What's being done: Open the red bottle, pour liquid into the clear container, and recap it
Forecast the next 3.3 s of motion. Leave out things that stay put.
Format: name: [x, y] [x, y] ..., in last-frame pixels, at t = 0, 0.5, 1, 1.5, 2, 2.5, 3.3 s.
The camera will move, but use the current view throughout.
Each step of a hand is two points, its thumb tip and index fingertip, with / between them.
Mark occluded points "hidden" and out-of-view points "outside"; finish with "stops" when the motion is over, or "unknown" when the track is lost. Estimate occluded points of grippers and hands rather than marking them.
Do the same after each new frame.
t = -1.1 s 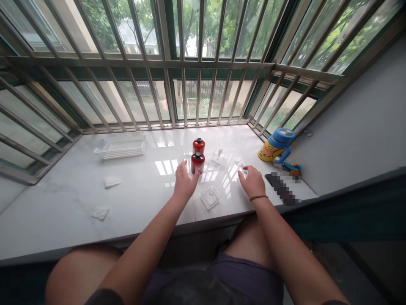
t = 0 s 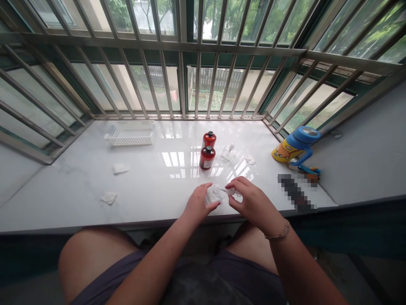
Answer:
small translucent white plastic piece: [229, 191] [222, 192] [214, 190] hidden hidden hidden hidden
right hand: [233, 195]/[227, 189] [228, 195]/[221, 190] [218, 193]/[216, 173] [216, 201]/[228, 180] [216, 201]/[229, 181] [217, 200]/[227, 182] [215, 193]/[222, 188]

